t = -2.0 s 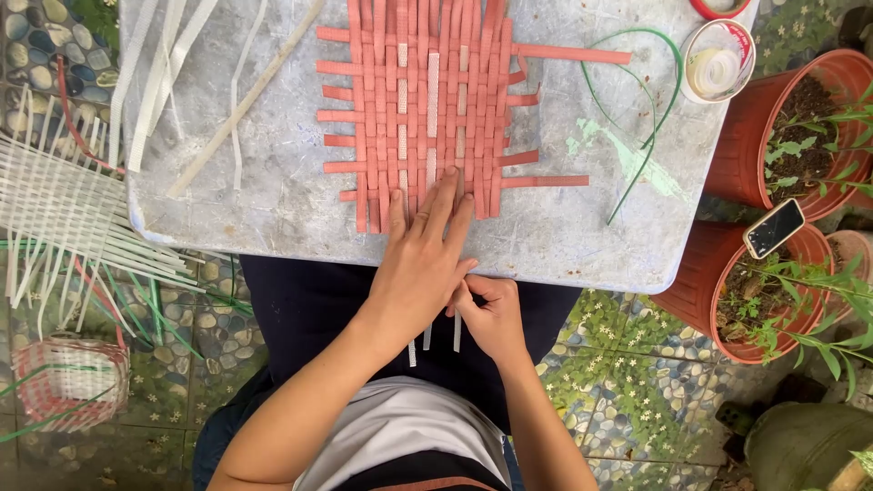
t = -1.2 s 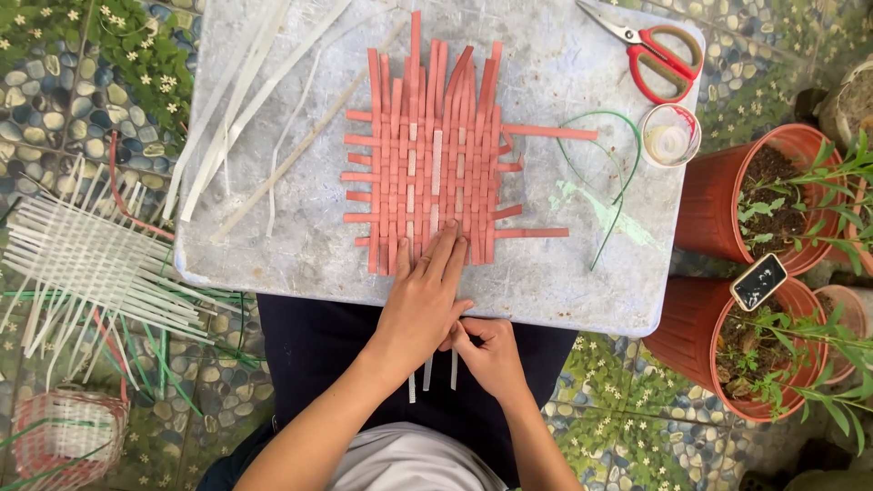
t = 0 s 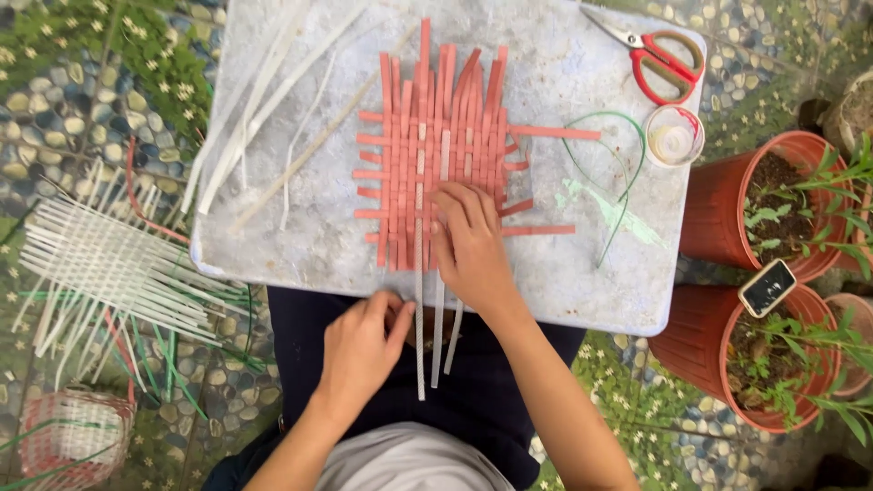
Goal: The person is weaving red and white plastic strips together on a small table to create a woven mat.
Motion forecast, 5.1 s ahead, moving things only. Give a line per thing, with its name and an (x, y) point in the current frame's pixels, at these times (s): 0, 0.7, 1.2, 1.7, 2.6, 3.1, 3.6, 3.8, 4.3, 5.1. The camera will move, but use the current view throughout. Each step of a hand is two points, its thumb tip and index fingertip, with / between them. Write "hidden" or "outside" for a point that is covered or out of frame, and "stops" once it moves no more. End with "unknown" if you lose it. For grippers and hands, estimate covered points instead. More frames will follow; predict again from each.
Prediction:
left hand: (413, 302)/(399, 310) (418, 302)/(419, 325) (415, 304)/(414, 330) (417, 301)/(423, 329) (416, 129)/(405, 135) (423, 132)/(403, 135) stops

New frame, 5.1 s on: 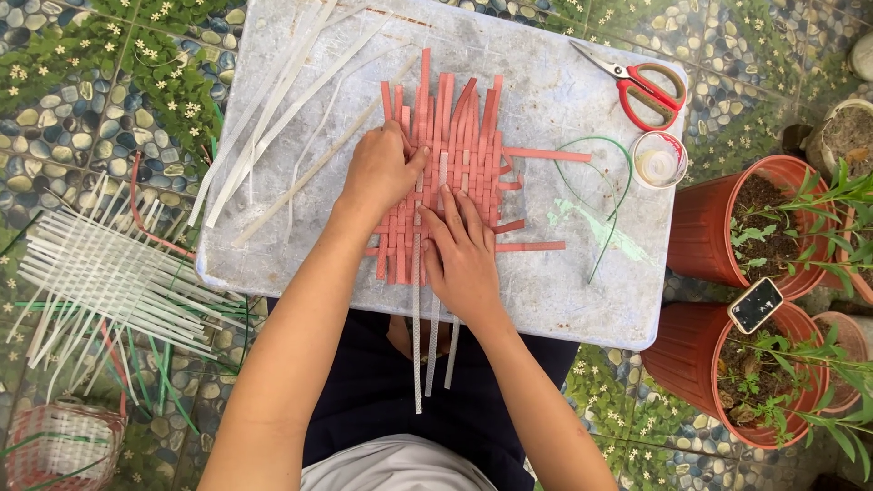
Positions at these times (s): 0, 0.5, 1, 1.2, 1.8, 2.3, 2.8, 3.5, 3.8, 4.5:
left hand: (424, 153)/(407, 157) (423, 153)/(406, 157) (424, 153)/(407, 155) (418, 151)/(405, 154) (415, 146)/(402, 152) (447, 175)/(403, 154) (450, 163)/(400, 143) (450, 168)/(401, 143) (450, 158)/(402, 142) (451, 168)/(405, 146)

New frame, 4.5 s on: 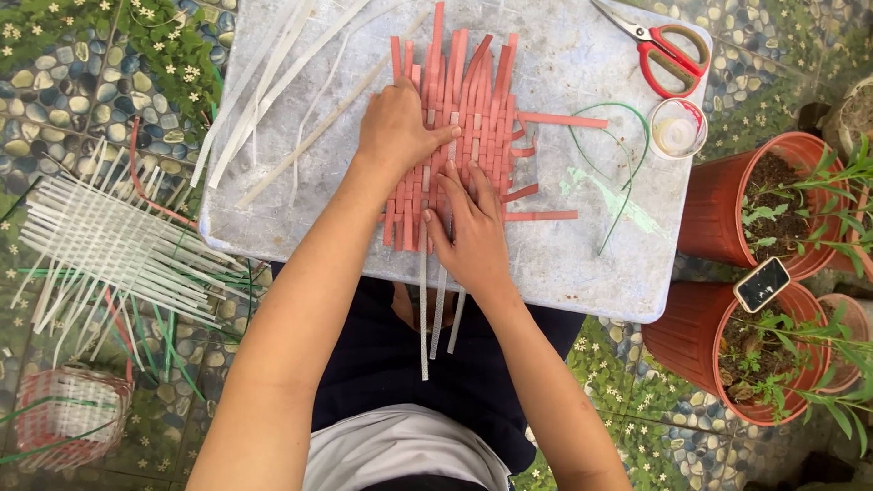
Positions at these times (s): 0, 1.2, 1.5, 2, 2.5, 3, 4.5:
thin green looped strip: (645, 143) (645, 143) (645, 143) (651, 155) (671, 121) (686, 118) (666, 208)
left hand: (462, 133)/(415, 109) (416, 251)/(402, 207) (408, 242)/(399, 204) (403, 243)/(398, 208) (399, 241)/(395, 204) (408, 236)/(403, 202) (404, 235)/(399, 201)
right hand: (429, 212)/(438, 179) (542, 258)/(529, 268) (657, 186)/(645, 188) (628, 198)/(615, 206) (640, 201)/(629, 202) (663, 213)/(663, 197) (785, 279)/(789, 247)

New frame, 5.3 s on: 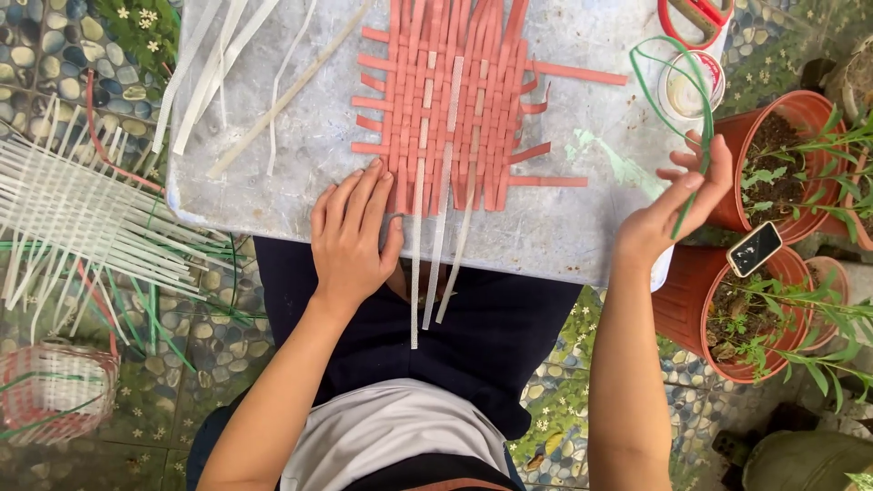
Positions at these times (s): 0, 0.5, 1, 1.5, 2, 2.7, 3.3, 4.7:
thin green looped strip: (689, 61) (713, 63) stops
white woven plastic strip: (417, 205) (417, 205) (420, 198) (412, 178) (418, 172) (425, 193) (422, 200) (430, 188)
left hand: (395, 214)/(389, 176) (402, 219)/(393, 178) (422, 238)/(431, 212) (421, 183)/(415, 196) (424, 169)/(418, 197) (428, 230)/(426, 197) (419, 237)/(424, 205) (447, 207)/(419, 205)
right hand: (701, 178)/(718, 143) (640, 203)/(688, 144) (481, 254)/(462, 238) (465, 232)/(460, 232) (478, 192)/(477, 203) (467, 228)/(463, 209) (427, 260)/(440, 206) (432, 205)/(454, 200)

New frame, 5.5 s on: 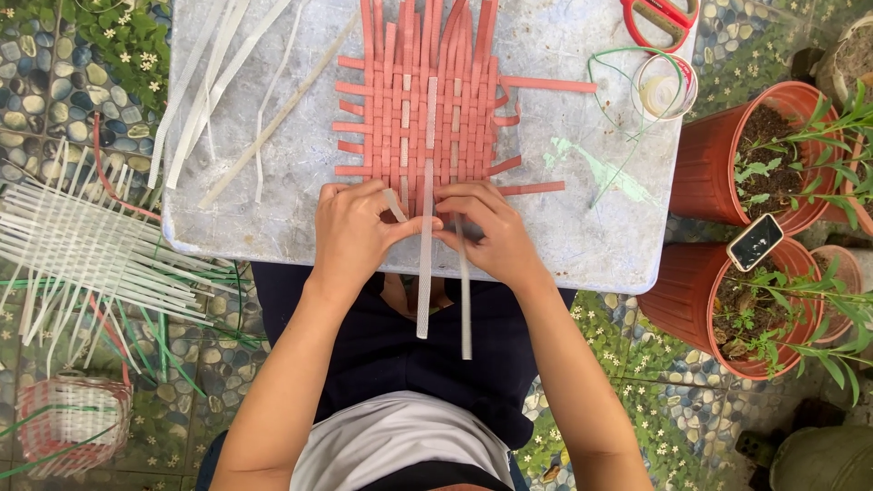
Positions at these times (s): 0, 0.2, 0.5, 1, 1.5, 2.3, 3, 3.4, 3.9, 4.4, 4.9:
long white plastic strip: (235, 65) (235, 65) (235, 65) (235, 65) (235, 65) (235, 65) (235, 65) (235, 65) (235, 65) (235, 65) (225, 33)
white woven plastic strip: (401, 214) (402, 213) (407, 237) (406, 236) (403, 171) (400, 168) (405, 215) stops
off-white woven plastic strip: (457, 218) (456, 220) (453, 223) (458, 225) (462, 201) (448, 225) (454, 216) stops
left hand: (433, 225)/(398, 221) (434, 231)/(400, 220) (443, 258)/(434, 218) (446, 239)/(432, 227) (447, 208)/(426, 235) (445, 206)/(419, 236) (394, 303)/(426, 244) (297, 144)/(305, 133) (229, 79)/(229, 71) (241, 99)/(222, 85) (223, 73)/(216, 83)
right hand: (430, 228)/(436, 208) (439, 228)/(444, 216) (444, 224)/(454, 223) (440, 225)/(455, 219) (453, 207)/(462, 219) (465, 231)/(448, 225) (478, 211)/(439, 214) (489, 216)/(438, 215) (492, 212)/(447, 218) (478, 214)/(443, 213) (488, 212)/(445, 215)

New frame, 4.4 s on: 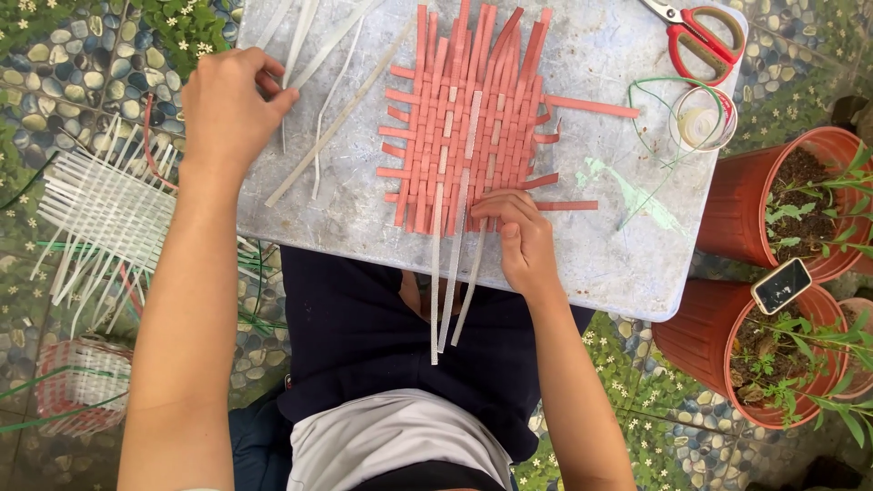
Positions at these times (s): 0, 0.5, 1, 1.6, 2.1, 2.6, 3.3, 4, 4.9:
long white plastic strip: (327, 49) (318, 31) (326, 35) (333, 65) (374, 111) (452, 222) (497, 312) (457, 306) (442, 306)
left hand: (293, 95)/(278, 80) (281, 69)/(273, 77) (286, 81)/(282, 75) (317, 87)/(324, 95) (351, 159)/(358, 184) (436, 296)/(437, 298) (418, 228)/(424, 215) (423, 226)/(415, 232) (422, 220)/(417, 226)
right hand: (509, 224)/(472, 221) (519, 223)/(475, 223) (523, 222)/(474, 224) (522, 220)/(474, 222) (526, 220)/(470, 221) (525, 264)/(463, 245) (492, 319)/(489, 271) (449, 316)/(451, 263) (430, 279)/(435, 237)

